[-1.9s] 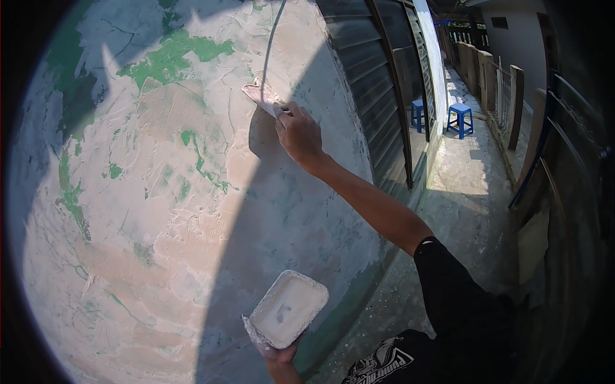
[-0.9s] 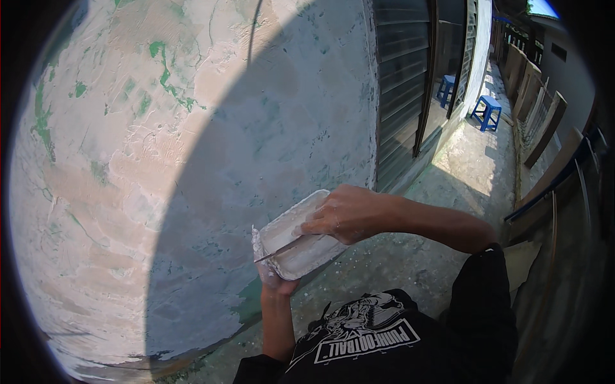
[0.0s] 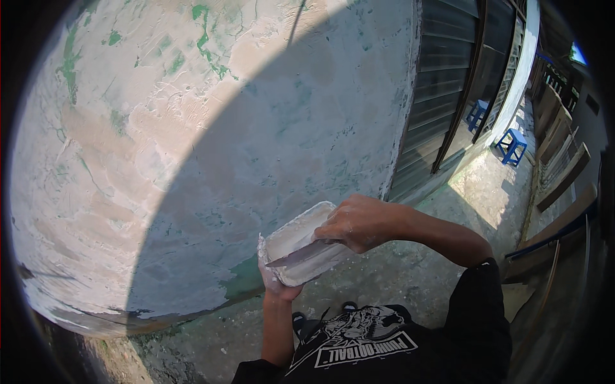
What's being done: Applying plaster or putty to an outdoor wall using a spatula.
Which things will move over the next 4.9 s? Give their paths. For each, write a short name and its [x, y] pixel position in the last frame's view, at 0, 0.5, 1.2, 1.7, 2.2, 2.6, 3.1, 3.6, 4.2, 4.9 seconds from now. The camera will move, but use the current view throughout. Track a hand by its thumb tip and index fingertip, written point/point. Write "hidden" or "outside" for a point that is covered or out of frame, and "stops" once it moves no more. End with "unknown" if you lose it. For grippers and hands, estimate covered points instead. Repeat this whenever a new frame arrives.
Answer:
wide putty spatula: [303, 255] [291, 188] outside outside outside [253, 10] [257, 11] [181, 52] [170, 174] [200, 267]
white plastic tub of plaster: [306, 244] [309, 242] [293, 224] [290, 227] [273, 229] [262, 228] [244, 232] [231, 237] [216, 245] [227, 237]
left hand: [261, 243]/[297, 232] [258, 236]/[294, 223] [241, 230]/[275, 216] [240, 232]/[275, 218] [226, 232]/[259, 220] [215, 225]/[248, 218] [200, 226]/[232, 220] [190, 231]/[220, 226] [179, 239]/[207, 232] unknown
right hand: [344, 240]/[323, 237] [324, 201]/[306, 185] outside [297, 3]/outside [286, 32]/[297, 12] [258, 46]/[264, 34] [258, 40]/[266, 21] [194, 94]/[198, 84] [194, 191]/[181, 166] [234, 266]/[202, 255]

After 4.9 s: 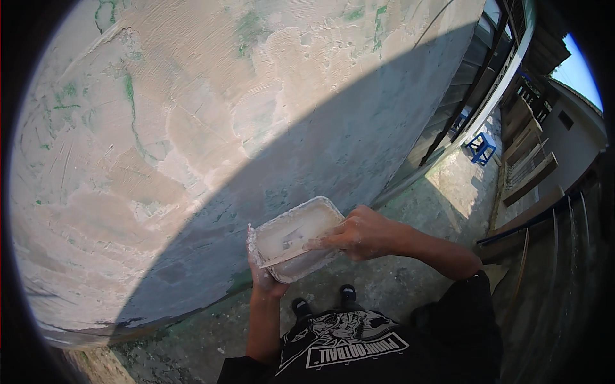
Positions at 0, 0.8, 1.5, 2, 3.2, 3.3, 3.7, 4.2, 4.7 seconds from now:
wide putty spatula: [298, 255] [447, 45] [444, 18] [440, 30] [325, 17] [369, 7] [336, 30] [367, 20] outside
white plastic tub of plaster: [308, 218] [322, 207] [328, 208] [318, 213] [308, 238] [303, 243] [289, 248] [282, 259] [294, 254]
right hand: [342, 245]/[307, 239] [446, 59]/[448, 50] [432, 39]/[440, 26] [423, 49]/[428, 38] [339, 63]/[346, 34] [370, 54]/[376, 28] [354, 68]/[355, 44] [389, 48]/[383, 23] [416, 11]/outside

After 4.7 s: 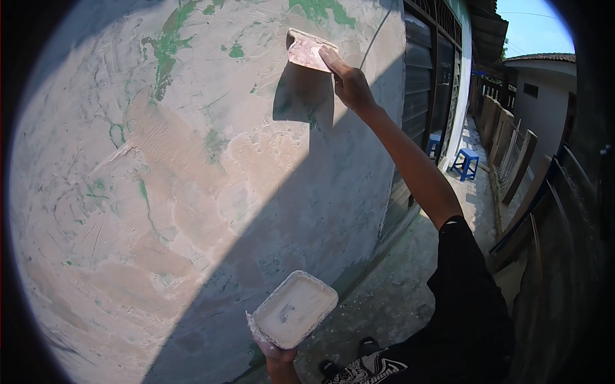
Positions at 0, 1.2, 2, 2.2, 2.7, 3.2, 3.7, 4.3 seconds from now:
wide putty spatula: [309, 51] [308, 156] [308, 75] [308, 26] [311, 52] [283, 94] [343, 222] [377, 254]
white plastic tub of plaster: [294, 309] [315, 286] [329, 274] [332, 271] [346, 260] [335, 262] [337, 263] [372, 274]
left hand: [247, 319]/[274, 302] [271, 296]/[298, 279] unknown
right hand: [339, 77]/[324, 56] [334, 164]/[322, 148] [338, 92]/[327, 76] [332, 46]/[323, 28] [338, 70]/[327, 58] [306, 109]/[296, 92] [365, 224]/[348, 213] [399, 256]/[393, 241]

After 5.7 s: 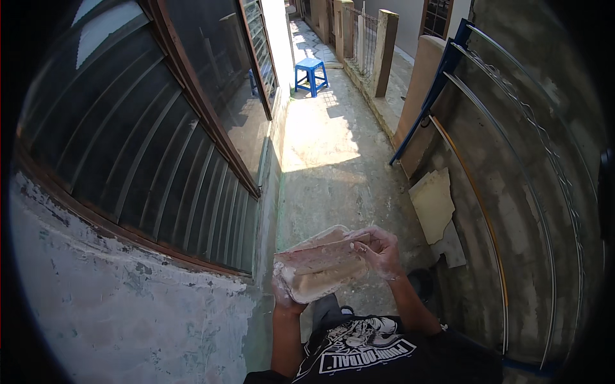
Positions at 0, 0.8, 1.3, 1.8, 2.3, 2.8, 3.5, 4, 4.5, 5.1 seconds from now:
wide putty spatula: [322, 257] [304, 124] [319, 76] [318, 59] [313, 39] [315, 33] [313, 28] [308, 25] [304, 33] [308, 67]
white plastic tub of plaster: [322, 269] [304, 142] [317, 88] [319, 65] [313, 49] [316, 41] [314, 36] [310, 31] [307, 35] [311, 69]
left hand: [276, 264]/[298, 251] [275, 133]/[292, 130] [294, 82]/[308, 80] [302, 61]/[313, 60] [299, 44]/[308, 45] [304, 37]/[310, 38] [302, 33]/[307, 33] [298, 29]/[302, 30] [297, 36]/[300, 37] [302, 70]/[302, 74]
right hand: [353, 246]/[352, 235] [321, 118]/[322, 110] [332, 70]/[332, 66] [330, 54]/[326, 51] [323, 37]/[319, 33] [323, 29]/[321, 28] [317, 23]/[316, 23] [312, 21]/[311, 21] [307, 28]/[303, 29] [308, 61]/[308, 64]

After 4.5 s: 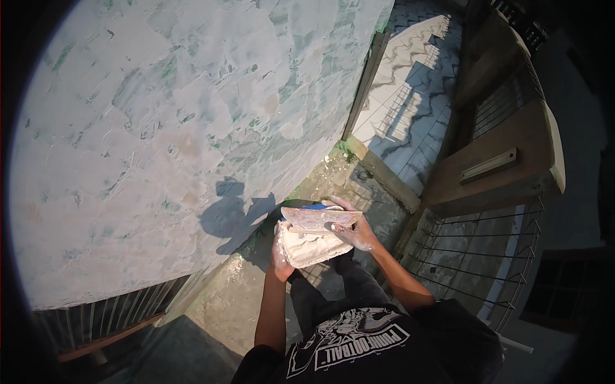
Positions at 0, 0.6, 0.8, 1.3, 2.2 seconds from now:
wide putty spatula: [320, 219] [311, 230] [316, 235] [314, 232] [291, 252]
white plastic tub of plaster: [316, 238] [309, 242] [314, 244] [313, 243] [298, 265]
blue plastic stool: [312, 206] [312, 206] [312, 206] [312, 206] [288, 251]
left hand: [276, 229]/[294, 221] [287, 235]/[289, 234] [295, 235]/[293, 233] [282, 237]/[281, 237] [263, 273]/[275, 278]
right hand: [330, 227]/[330, 202] [314, 229]/[318, 222] [319, 234]/[325, 225] [340, 225]/[341, 223] [308, 238]/[313, 235]

